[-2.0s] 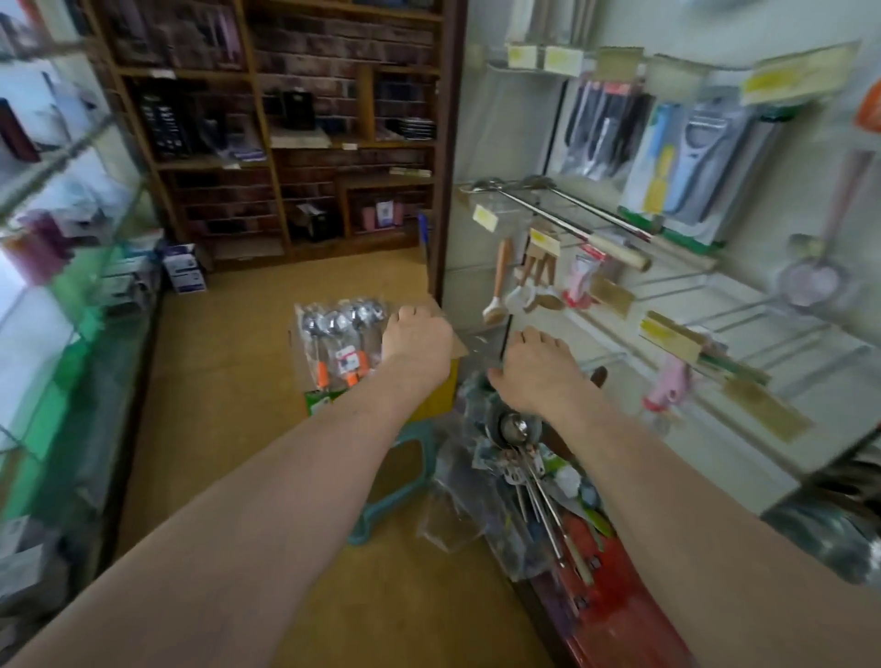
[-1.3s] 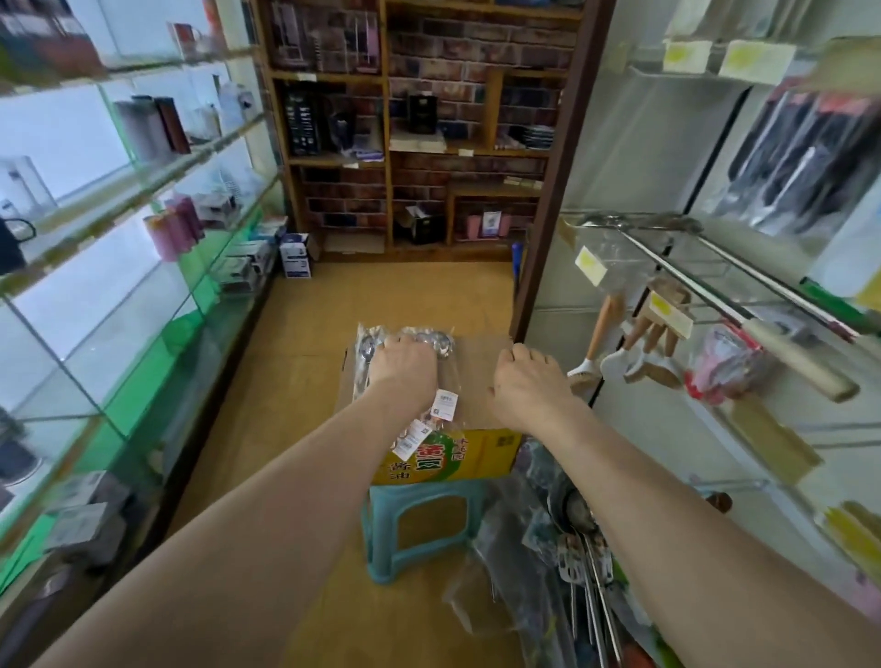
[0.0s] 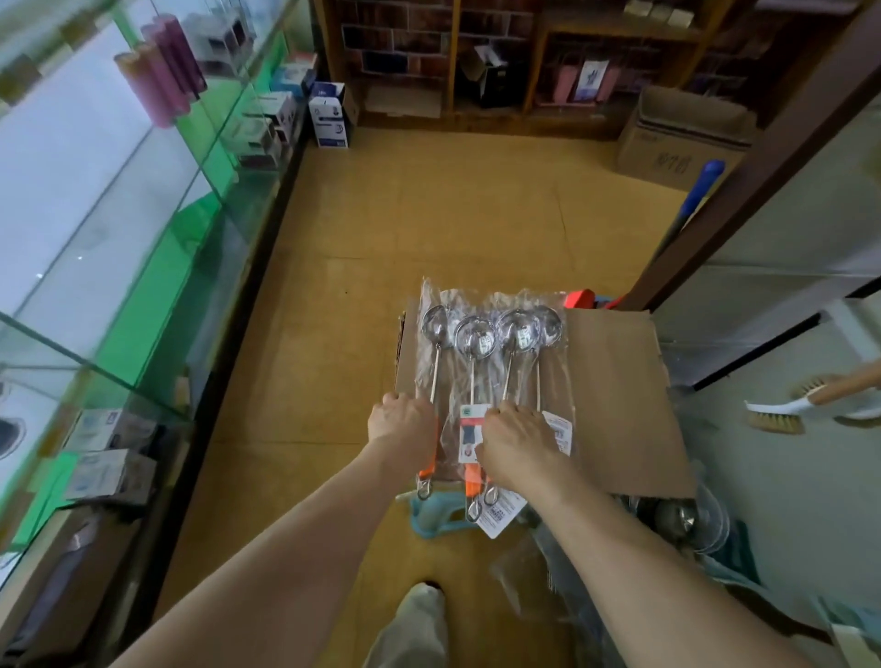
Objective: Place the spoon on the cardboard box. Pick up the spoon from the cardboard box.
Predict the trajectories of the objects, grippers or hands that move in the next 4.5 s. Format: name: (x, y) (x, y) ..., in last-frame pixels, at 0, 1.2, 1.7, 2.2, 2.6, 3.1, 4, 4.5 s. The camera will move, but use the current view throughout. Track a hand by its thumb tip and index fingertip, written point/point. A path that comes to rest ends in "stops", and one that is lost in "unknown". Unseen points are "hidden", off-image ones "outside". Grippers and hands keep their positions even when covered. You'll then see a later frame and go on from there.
orange-handled steel ladle: (434, 383) (428, 400) (421, 402) (419, 400) (419, 399) (416, 396) (508, 465) outside
orange-handled steel ladle: (474, 399) (474, 399) (473, 415) (461, 412) (460, 407) (462, 408) (627, 422) (853, 666)
left hand: (418, 429)/(416, 409) (413, 503)/(423, 507) (410, 489)/(404, 498) (396, 492)/(396, 494) (401, 486)/(396, 487) (405, 483)/(406, 492) (559, 314)/(550, 320) outside
right hand: (492, 442)/(488, 425) (472, 535)/(466, 540) (467, 517)/(461, 528) (431, 515)/(405, 539) (443, 512)/(441, 520) (441, 496)/(428, 501) (830, 399)/(803, 415) outside

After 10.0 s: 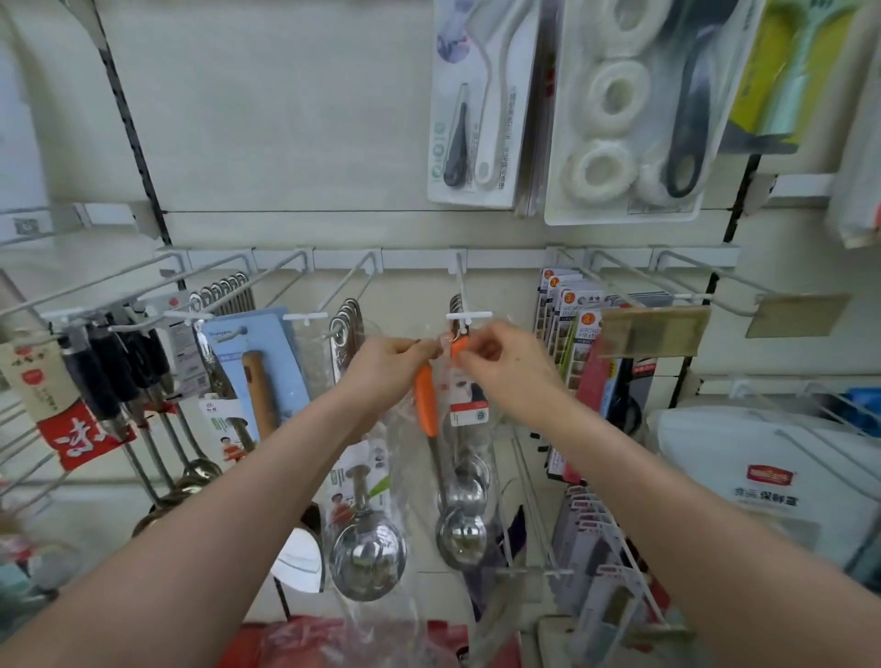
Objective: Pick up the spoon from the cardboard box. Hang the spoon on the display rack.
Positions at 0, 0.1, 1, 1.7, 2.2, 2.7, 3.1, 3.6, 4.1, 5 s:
orange-handled steel ladle: (438, 461) (437, 465) (424, 490) (473, 501) (454, 476) (465, 493) (472, 455) (466, 445) (458, 444) (458, 444)
orange-handled steel ladle: (465, 434) (465, 440) (481, 489) (481, 489) (481, 489) hidden hidden hidden hidden hidden
left hand: (436, 335)/(444, 352) (443, 341)/(453, 359) (452, 392)/(451, 392) (466, 367)/(474, 371) (462, 327)/(471, 347) (454, 321)/(461, 342) (455, 332)/(453, 348) (442, 325)/(445, 344) (431, 352)/(419, 339) outside
right hand: (459, 347)/(463, 343) (436, 377)/(435, 364) (460, 369)/(450, 343) (459, 388)/(469, 369) (474, 328)/(462, 332) (465, 322)/(452, 326) (479, 323)/(470, 341) (478, 317)/(462, 324) (466, 369)/(463, 355) (55, 553)/(90, 536)

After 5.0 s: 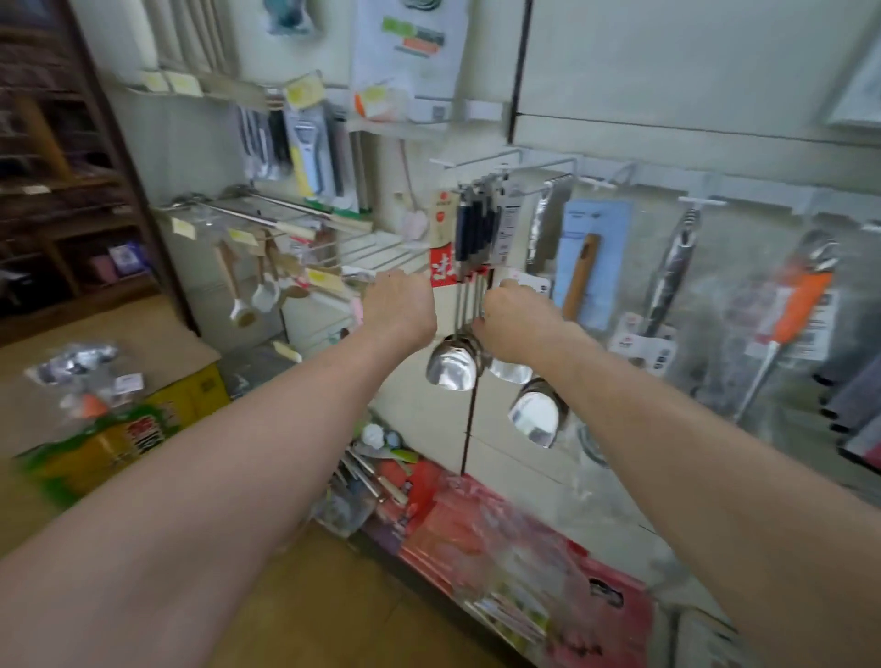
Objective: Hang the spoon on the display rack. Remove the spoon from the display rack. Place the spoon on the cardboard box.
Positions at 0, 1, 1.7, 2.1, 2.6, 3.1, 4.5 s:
orange-handled steel ladle: (87, 386) (87, 386) (87, 386) (87, 386) (87, 386) (87, 386) (33, 363)
orange-handled steel ladle with white tag: (120, 376) (120, 376) (120, 376) (120, 376) (120, 376) (120, 376) (141, 332)
left hand: (416, 307)/(412, 307) (52, 352)/(49, 343) (50, 347)/(20, 336) (37, 356)/(5, 347) (50, 387)/(37, 386) (76, 415)/(74, 419) outside/(1, 374)
right hand: (483, 314)/(490, 316) (138, 327)/(166, 306) (121, 316)/(134, 299) (100, 329)/(116, 313) (94, 363)/(112, 360) (131, 387)/(138, 391) (150, 308)/(154, 317)

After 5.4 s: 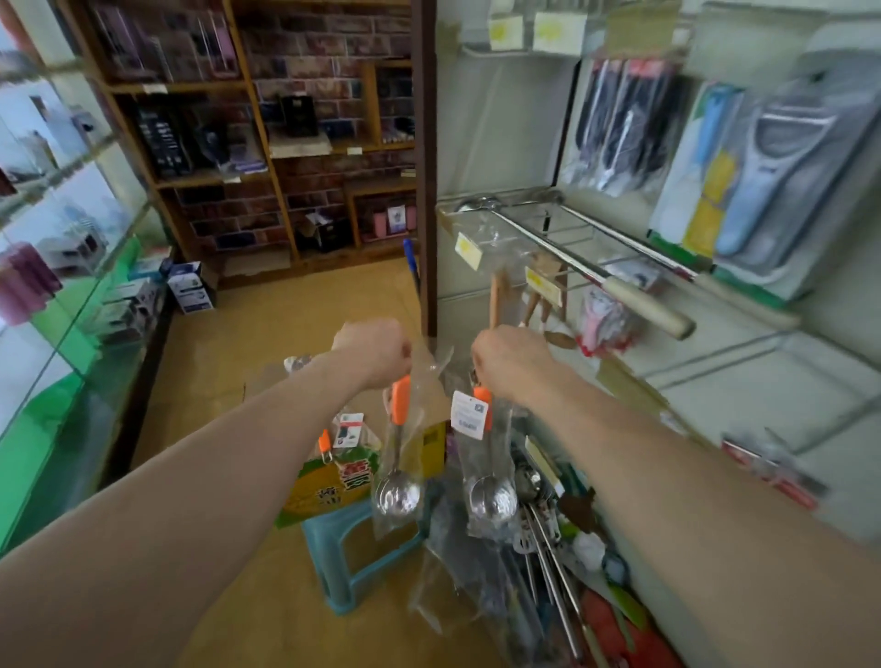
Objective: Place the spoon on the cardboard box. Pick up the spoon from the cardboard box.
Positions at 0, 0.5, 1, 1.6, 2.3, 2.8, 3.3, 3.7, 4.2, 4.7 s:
orange-handled steel ladle: (398, 443) (453, 517) (515, 627) outside hidden hidden hidden hidden hidden hidden
orange-handled steel ladle with white tag: (486, 448) (534, 557) outside hidden hidden hidden hidden hidden hidden hidden
left hand: (406, 356)/(401, 362) (456, 427)/(454, 441) (541, 514)/(538, 545) unknown
right hand: (486, 359)/(482, 360) (559, 454)/(547, 434) outside/(711, 661) unknown

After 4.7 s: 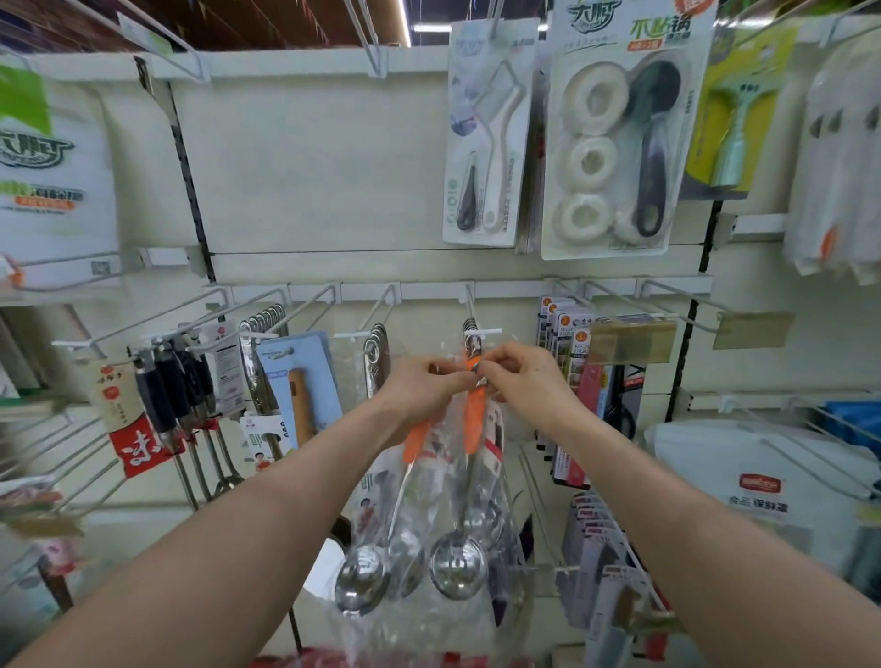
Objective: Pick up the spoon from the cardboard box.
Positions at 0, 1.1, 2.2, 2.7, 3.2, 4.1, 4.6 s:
orange-handled steel ladle: (396, 499) (420, 481) (459, 538) (497, 509) (458, 487) (472, 452) (475, 451)
orange-handled steel ladle with white tag: (468, 475) (491, 436) (505, 478) stops
left hand: (473, 377)/(473, 376) (467, 334)/(464, 356) (487, 376)/(504, 383) (486, 381)/(489, 396) (476, 352)/(479, 362) (475, 366)/(473, 371) (470, 370)/(472, 376)
right hand: (482, 364)/(474, 365) (485, 347)/(470, 357) (473, 388)/(466, 393) (479, 367)/(476, 379) (488, 349)/(480, 347) (480, 347)/(474, 337) (483, 347)/(474, 335)

